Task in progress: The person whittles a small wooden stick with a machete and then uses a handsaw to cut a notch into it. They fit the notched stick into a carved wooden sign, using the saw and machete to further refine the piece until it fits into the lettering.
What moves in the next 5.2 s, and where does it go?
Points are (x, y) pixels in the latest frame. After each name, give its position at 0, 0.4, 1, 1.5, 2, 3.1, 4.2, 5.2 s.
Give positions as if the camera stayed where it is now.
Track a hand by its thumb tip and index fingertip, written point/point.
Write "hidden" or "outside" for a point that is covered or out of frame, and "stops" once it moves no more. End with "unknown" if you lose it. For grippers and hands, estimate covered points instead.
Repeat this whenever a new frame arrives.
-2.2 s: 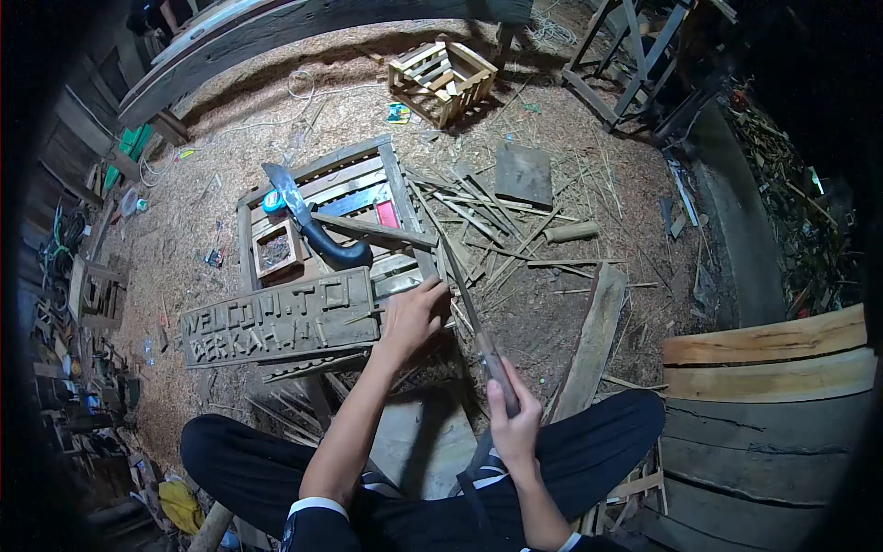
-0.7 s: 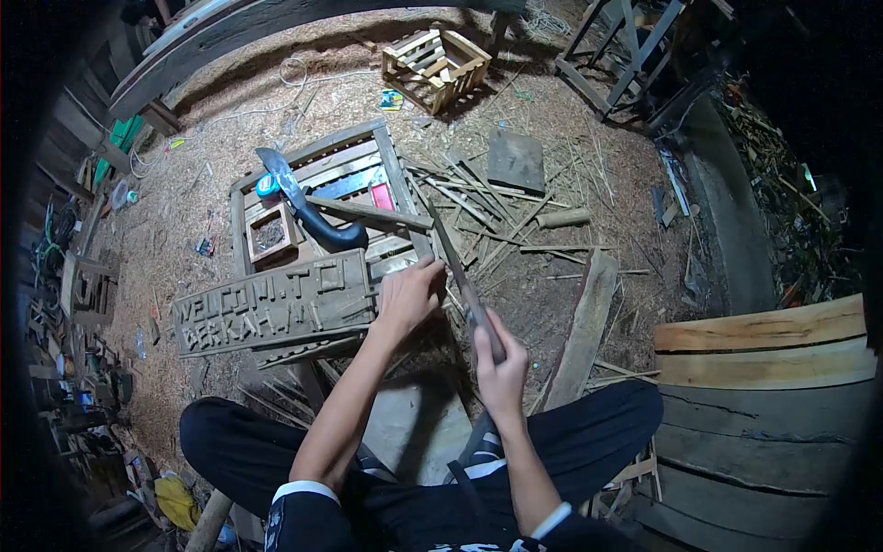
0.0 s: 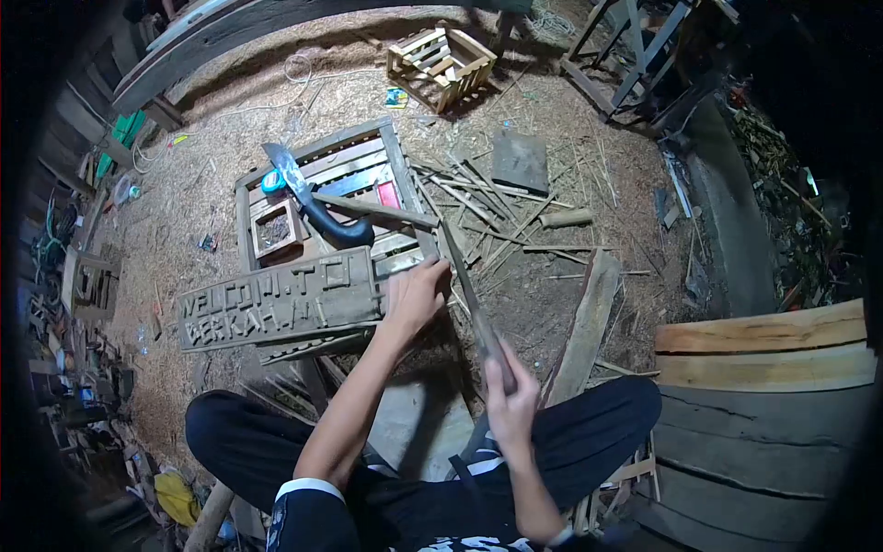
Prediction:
handsaw with brown handle: (475, 306) (473, 304) (477, 313) (477, 321) (475, 304) (493, 301) (365, 242) (344, 260)
small short wooden stick: hidden hidden hidden hidden (436, 255) (449, 264) (346, 295) (379, 339)
left hand: (434, 284)/(442, 262) (435, 285)/(442, 263) (434, 289)/(442, 264) (434, 285)/(443, 263) (427, 275)/(434, 253) (441, 266)/(440, 258) (332, 303)/(349, 286) (352, 342)/(364, 319)
right hand: (492, 355)/(495, 335) (483, 347)/(489, 328) (491, 356)/(498, 334) (493, 369)/(499, 346) (498, 346)/(500, 329) (519, 355)/(519, 336) (399, 325)/(396, 291) (389, 337)/(381, 324)

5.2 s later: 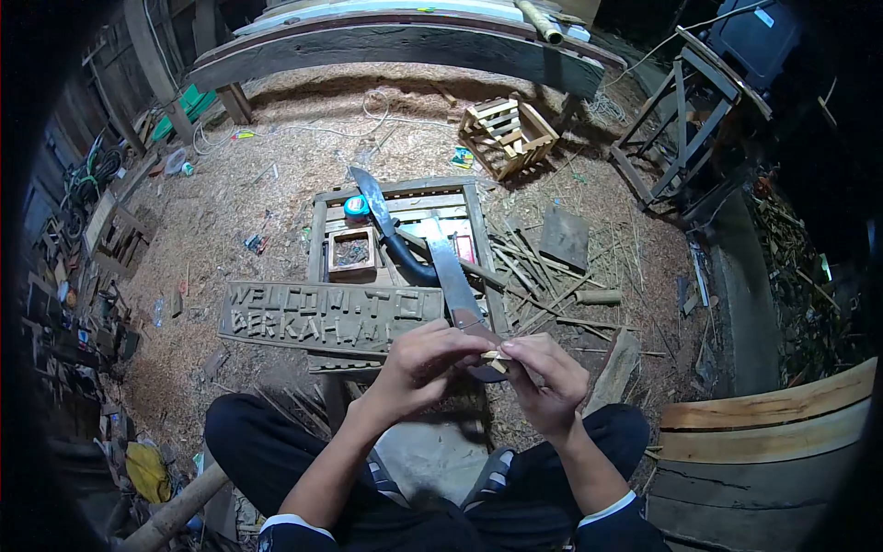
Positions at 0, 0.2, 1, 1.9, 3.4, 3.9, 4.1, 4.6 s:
small short wooden stick: (494, 356) (505, 356) (484, 327) (470, 335) (462, 400) (473, 401) (481, 398) (467, 344)
left hand: (461, 357)/(487, 337) (475, 362)/(494, 342) (455, 342)/(468, 315) (440, 346)/(453, 323) (455, 393)/(459, 380) (475, 404)/(482, 389) (480, 400)/(482, 385) (463, 340)/(451, 340)
right hand: (500, 356)/(505, 342) (509, 360)/(519, 340) (484, 341)/(494, 326) (483, 337)/(482, 335) (472, 420)/(474, 410) (479, 427)/(489, 423) (488, 423)/(495, 417) (484, 350)/(489, 350)

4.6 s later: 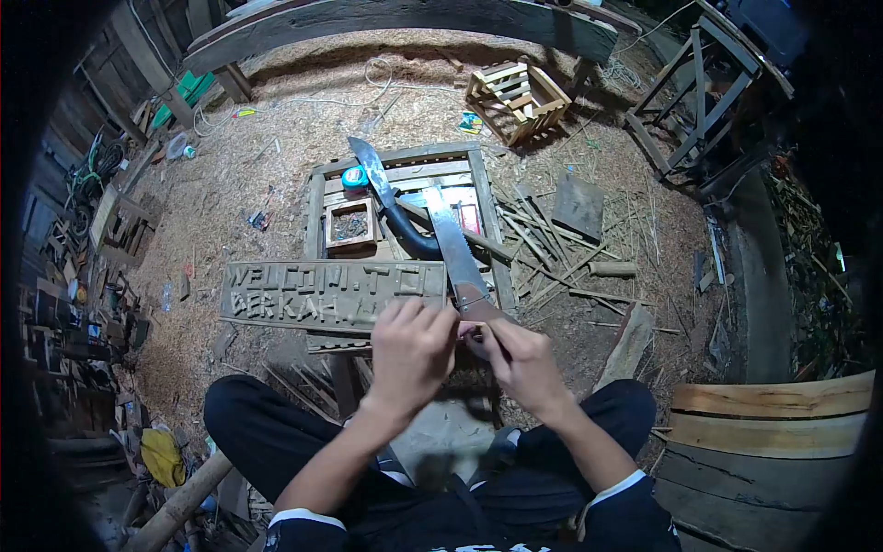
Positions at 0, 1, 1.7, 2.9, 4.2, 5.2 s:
small short wooden stick: (466, 327) (455, 336) (459, 317) (475, 317) (459, 347) (480, 341)
left hand: (460, 322)/(447, 323) (441, 322)/(429, 319) (457, 313)/(444, 313) (462, 316)/(457, 306) (438, 350)/(448, 332) (456, 347)/(463, 341)
right hand: (485, 333)/(491, 333) (474, 331)/(474, 325) (473, 320)/(475, 323) (490, 314)/(481, 322) (471, 348)/(471, 361) (496, 318)/(498, 350)

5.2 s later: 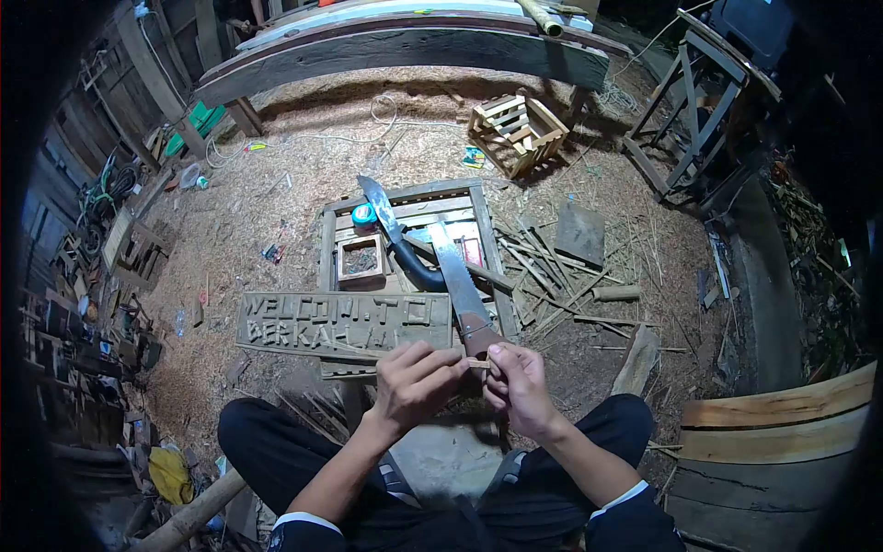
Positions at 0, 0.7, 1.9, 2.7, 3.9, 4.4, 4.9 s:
small short wooden stick: (479, 363) (469, 363) (418, 341) (416, 353) (395, 333) stops
left hand: (458, 369)/(464, 363) (454, 367)/(454, 354) (412, 347)/(411, 337) (411, 358)/(407, 353) (389, 346)/(389, 332) stops
right hand: (493, 341)/(496, 370) (480, 363)/(484, 346) (469, 369)/(472, 349) (425, 365)/(428, 351) (419, 333)/(409, 325) stops

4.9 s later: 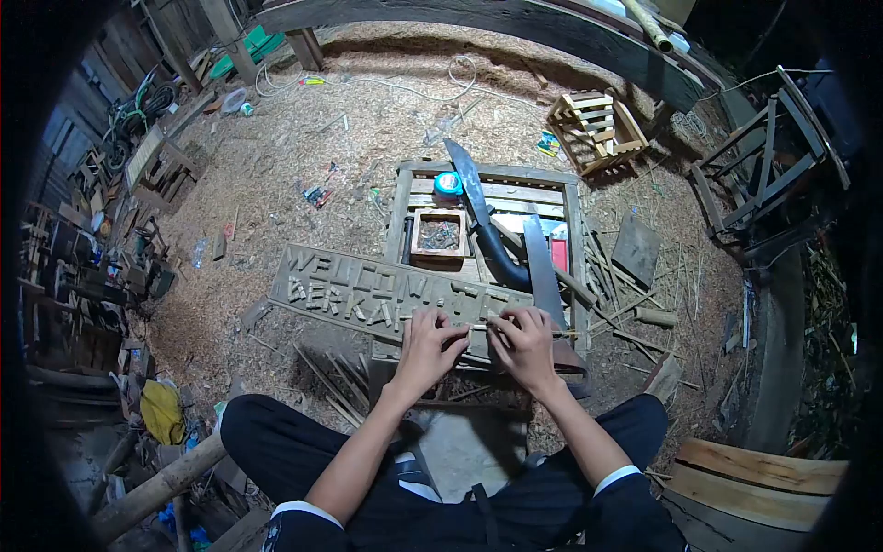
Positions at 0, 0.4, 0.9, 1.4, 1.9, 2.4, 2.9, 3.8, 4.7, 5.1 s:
small short wooden stick: (476, 327) (477, 327) (478, 327) (477, 329) (476, 328) (485, 332) (513, 324) (574, 328) (584, 331) (531, 342)
left hand: (465, 341)/(465, 324) (465, 340)/(465, 324) (466, 342)/(464, 325) (463, 343)/(463, 326) (462, 344)/(463, 327) (464, 338)/(467, 321) (508, 341)/(508, 324) (571, 338)/(574, 329) (581, 329)/(579, 330) (526, 346)/(522, 346)
right hand: (493, 330)/(493, 318) (490, 331)/(491, 321) (489, 331)/(492, 321) (489, 330)/(492, 319) (490, 331)/(493, 320) (497, 327)/(502, 317) (516, 325)/(516, 319) (585, 333)/(581, 330) (590, 344)/(584, 337) (564, 356)/(567, 346)

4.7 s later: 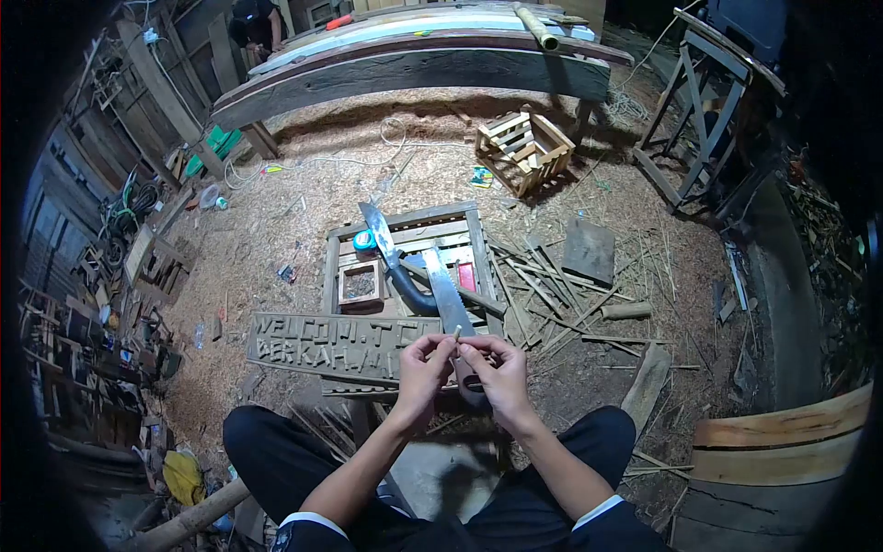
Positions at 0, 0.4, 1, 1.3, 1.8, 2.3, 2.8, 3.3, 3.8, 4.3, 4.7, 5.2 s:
handsaw with brown handle: (453, 312) (453, 314) (457, 320) (478, 343) (525, 383) (527, 383) (528, 383) (520, 384) (514, 374) stops
small short wooden stick: (457, 335) (412, 354) (411, 374) (427, 360) (484, 364) (505, 353) (507, 350) (512, 352) (511, 350) hidden hidden hidden
left hand: (452, 334)/(457, 336) (405, 357)/(407, 359) (407, 374)/(405, 376) (424, 360)/(420, 359) (480, 365)/(475, 361) (506, 355)/(500, 347) (510, 352)/(506, 344) (514, 352)/(512, 346) (513, 353)/(508, 346) (513, 351)/(508, 345) (512, 355)/(506, 348) (504, 358)/(504, 342)
right hand: (462, 346)/(459, 341) (453, 363)/(459, 354) (447, 390)/(456, 360) (457, 386)/(476, 365) (495, 443)/(523, 430) (509, 437)/(534, 421) (517, 436)/(542, 420) (517, 439)/(538, 412) (518, 414)/(526, 399) stops

